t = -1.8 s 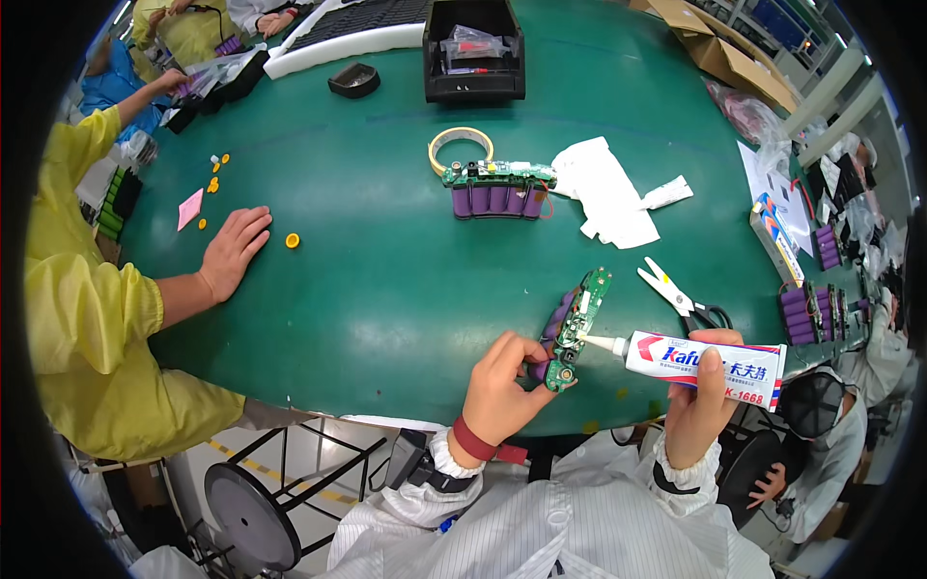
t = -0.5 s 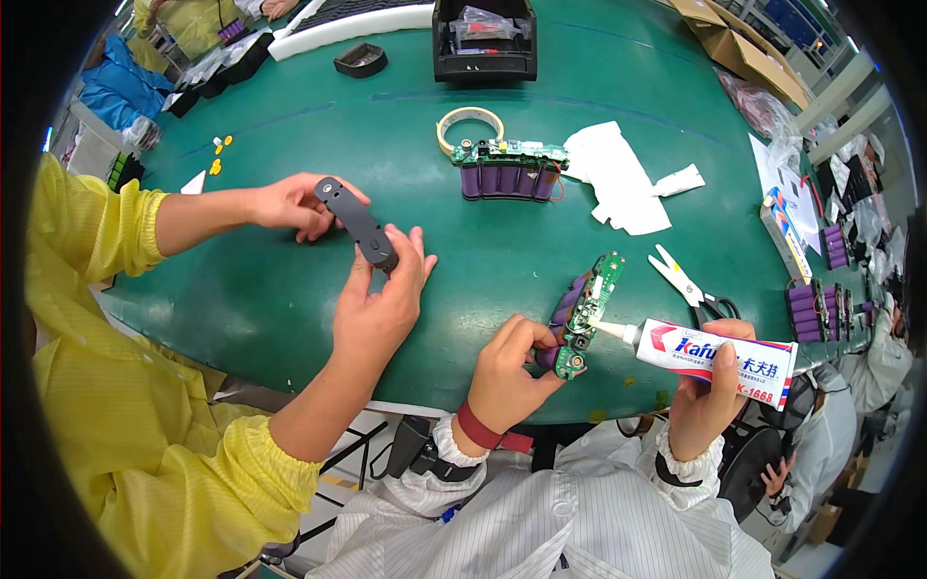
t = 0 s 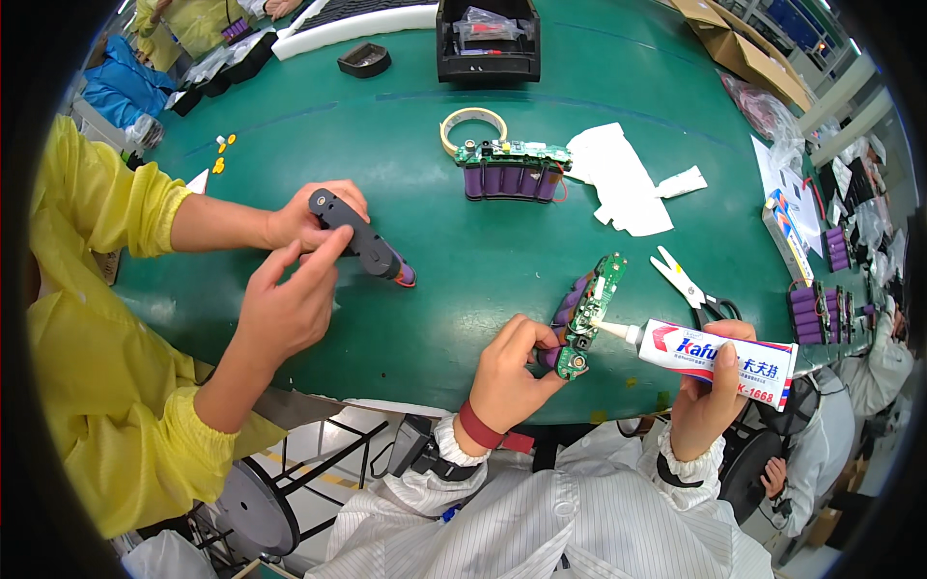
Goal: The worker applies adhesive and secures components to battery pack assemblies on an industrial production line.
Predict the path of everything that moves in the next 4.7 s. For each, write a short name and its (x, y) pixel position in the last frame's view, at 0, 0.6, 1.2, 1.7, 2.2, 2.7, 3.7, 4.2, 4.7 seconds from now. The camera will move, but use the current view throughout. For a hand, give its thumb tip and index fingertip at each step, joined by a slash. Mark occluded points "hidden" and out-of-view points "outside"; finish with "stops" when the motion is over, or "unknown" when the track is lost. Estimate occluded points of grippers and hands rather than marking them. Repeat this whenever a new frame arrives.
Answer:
Kafuter adhesive tube: (713, 356) (715, 356) (716, 355) (715, 361) (730, 376) (786, 382) (687, 202) (689, 210) (677, 204)
purple battery pack with green circuit board: (585, 316) (585, 315) (586, 314) (586, 315) (585, 316) (577, 307) (565, 302) stops
left hand: (580, 366)/(550, 344) (582, 365)/(552, 345) (581, 365)/(551, 345) (579, 367)/(550, 345) (580, 367)/(551, 347) (572, 359)/(542, 345) (550, 371)/(529, 360) (615, 261)/(592, 224) (600, 222)/(599, 208)
right hand: (730, 345)/(714, 329) (730, 341)/(716, 329) (733, 340)/(718, 327) (726, 348)/(715, 332) (727, 364)/(729, 346) (790, 436)/(781, 363) (671, 200)/(664, 189) (679, 203)/(666, 212) (672, 187)/(662, 208)

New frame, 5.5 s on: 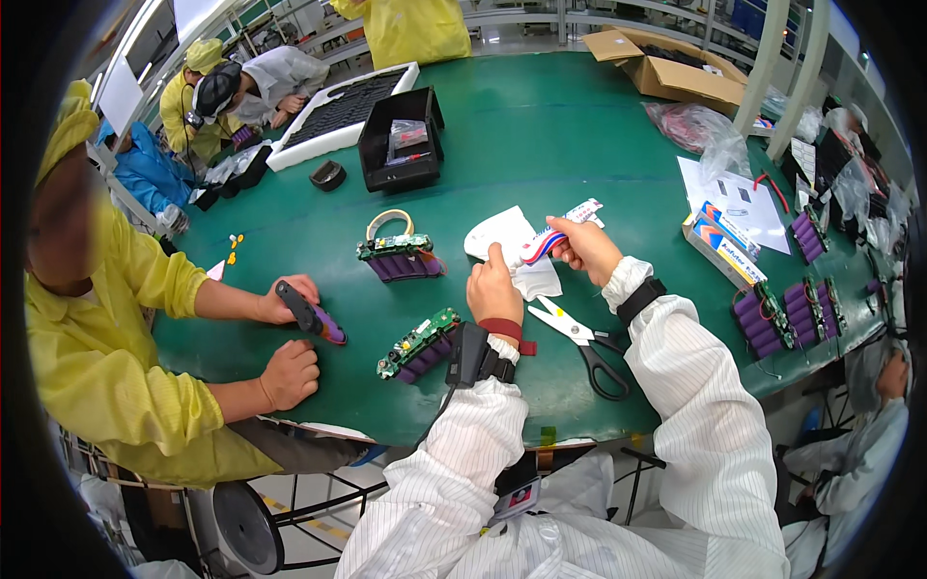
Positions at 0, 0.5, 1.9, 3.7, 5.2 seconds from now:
Kafuter adhesive tube: (556, 234) (560, 230) (579, 207) (483, 288) (538, 253)
left hand: (500, 276)/(499, 254) (507, 279)/(505, 258) (545, 307)/(526, 266) (373, 398)/(353, 380) (385, 397)/(359, 370)
right hand: (549, 217)/(553, 243) (554, 211)/(558, 234) (603, 176)/(576, 202) (468, 281)/(481, 300) (553, 219)/(509, 260)

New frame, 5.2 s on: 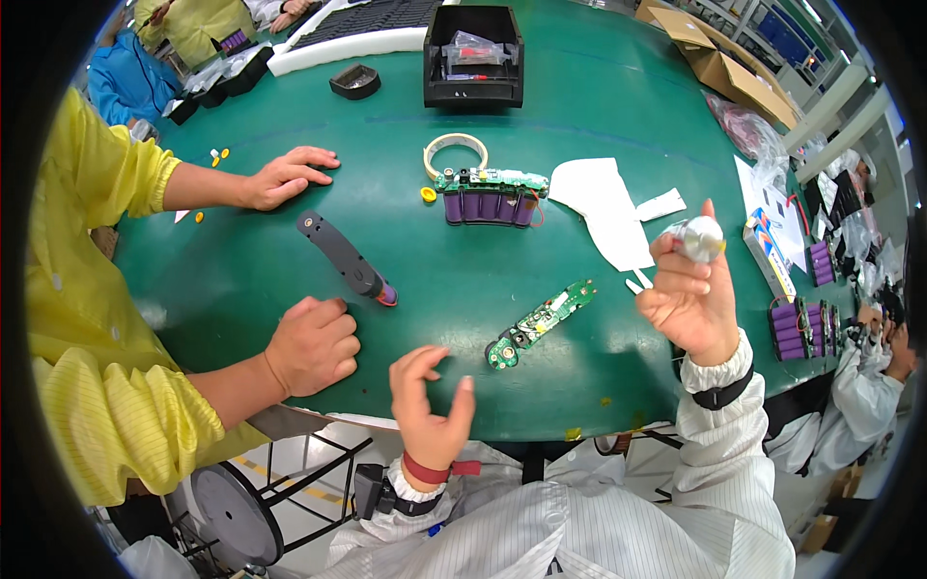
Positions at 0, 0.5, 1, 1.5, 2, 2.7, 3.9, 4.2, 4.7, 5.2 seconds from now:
Kafuter adhesive tube: (698, 239) (784, 247) (663, 312) (748, 212) (682, 209) (658, 231) (620, 169) (614, 158) stops
purple battery pack with green circuit board: (540, 324) (538, 321) (573, 326) (528, 324) (494, 299) stops
small white glue tube: (659, 206) (659, 206) (659, 206) (659, 206) (659, 206) (659, 206) (659, 206) (649, 205) (674, 220) (676, 368)
white paper tissue: (600, 208) (600, 208) (600, 208) (600, 208) (600, 208) (599, 202) (588, 185) stops
left hand: (461, 379)/(432, 348) (520, 347)/(498, 321) (531, 345)/(524, 318) (495, 345)/(483, 323) (459, 339)/(415, 311) (588, 240)/(586, 240) (602, 392)/(584, 379) (469, 438)/(459, 425) (510, 384)/(477, 327) (577, 410)/(581, 379)
right hand: (706, 206)/(679, 241) (797, 248)/(772, 240) (666, 281)/(632, 312) (768, 215)/(745, 217) (678, 200)/(664, 212) (650, 220)/(638, 232) (617, 159)/(616, 173) (643, 217)/(635, 188) (667, 235)/(672, 212) (643, 386)/(647, 342)

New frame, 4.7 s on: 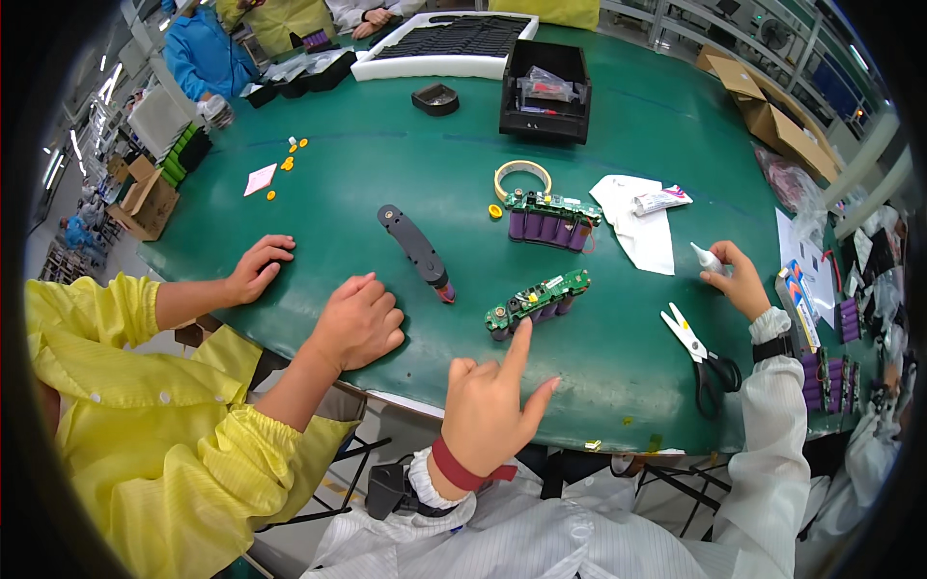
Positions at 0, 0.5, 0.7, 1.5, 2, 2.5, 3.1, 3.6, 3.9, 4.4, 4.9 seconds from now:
small white glue tube: (711, 261) (704, 370) (674, 403) (671, 411) (678, 402) (779, 368) (742, 321) (675, 340) (644, 284) (357, 43) hidden
left hand: (546, 384)/(527, 327) (602, 417)/(611, 389) (631, 423)/(633, 392) (642, 425)/(644, 393) (645, 429)/(646, 386) (557, 435)/(537, 445) (525, 420)/(534, 417) (580, 358)/(624, 345) (654, 386)/(675, 372) (515, 413)/(520, 409) (496, 349)/(470, 316)
right hand: (705, 276)/(712, 256) (665, 402)/(674, 364) (626, 427)/(650, 379) (637, 441)/(634, 434) (644, 432)/(642, 428) (758, 377)/(742, 375) (724, 330)/(706, 332) (660, 361)/(645, 351) (615, 378)/(624, 335) (638, 388)/(631, 360) (757, 371)/(752, 363)

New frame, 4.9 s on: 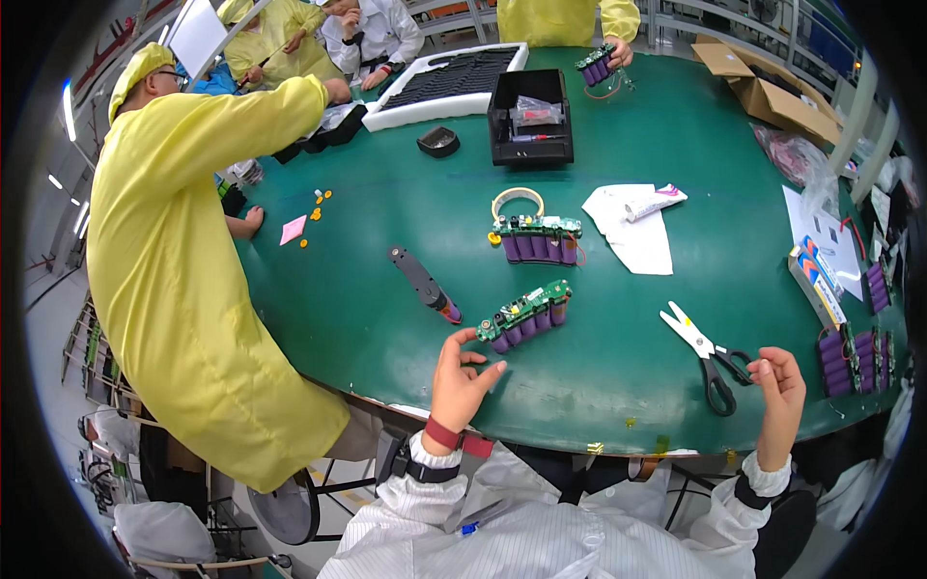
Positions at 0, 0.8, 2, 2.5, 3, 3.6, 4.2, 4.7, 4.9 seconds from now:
purple battery pack with green circuit board: (524, 316) (518, 310) (524, 298) (522, 298) (484, 283) (459, 269) (438, 274) (398, 266) (397, 268)
battery pack with dark gray cover: (423, 282) (423, 282) (423, 282) (429, 276) (384, 211) (381, 203) stops
left hand: (502, 366)/(477, 339) (498, 329)/(488, 313) (449, 349)/(401, 306) (477, 310)/(405, 247) (426, 221)/(367, 196) (402, 237)/(340, 206) (428, 293)/(416, 256) (390, 280)/(381, 267) (392, 292)/(378, 270)
right hand: (765, 361)/(760, 353) (676, 376)/(674, 356) (556, 328)/(570, 320) (551, 327)/(566, 317) (516, 312)/(530, 302) (501, 304)/(511, 282) (789, 374)/(793, 364) (836, 390)/(845, 371) (836, 386)/(842, 375)

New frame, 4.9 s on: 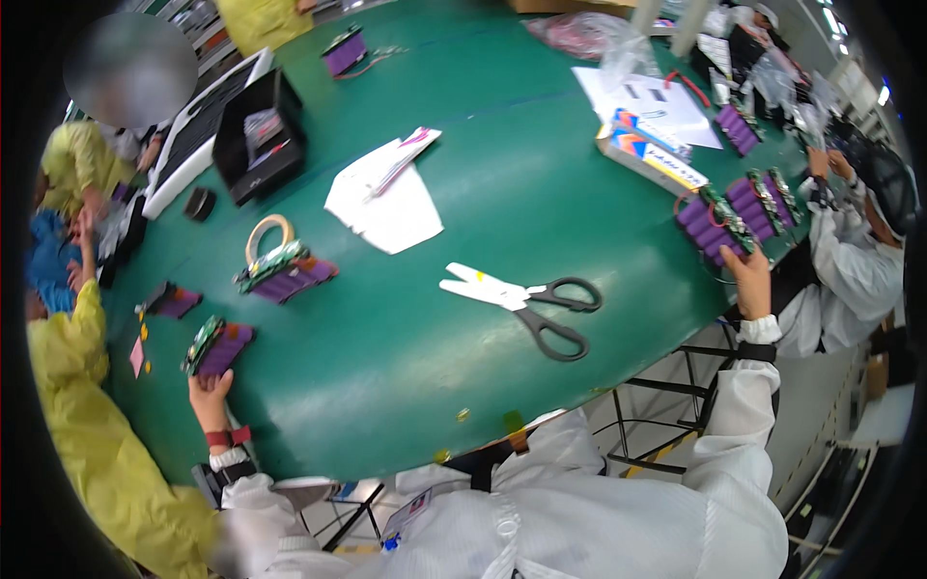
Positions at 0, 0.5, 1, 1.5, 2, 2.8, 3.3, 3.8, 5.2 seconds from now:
purple battery pack with loose wires: (714, 224) (564, 294) (367, 373) (367, 373) (367, 373) (367, 373) (367, 373) (367, 373) (361, 385)
black-handled scissors: (519, 300) (519, 300) (519, 300) (519, 300) (519, 300) (593, 306) (590, 341) (560, 274) (533, 284)
amber tape roll: (519, 440) (519, 440) (519, 440) (519, 440) (524, 450) (533, 465) (530, 455) hidden hidden
left hand: (226, 372)/(207, 358) (237, 431)/(225, 418) (451, 468)/(446, 463) (458, 458)/(457, 439) (526, 426)/(504, 400) (532, 432)/(536, 425) (527, 431)/(530, 423) (525, 445)/(518, 423) (386, 401)/(358, 382)
right hand: (723, 248)/(725, 234) (609, 310)/(606, 273) (445, 357)/(427, 299) (482, 480)/(470, 458) (576, 323)/(574, 298) (620, 341)/(635, 313) (617, 375)/(629, 327) (597, 307)/(592, 266) (459, 369)/(442, 359)

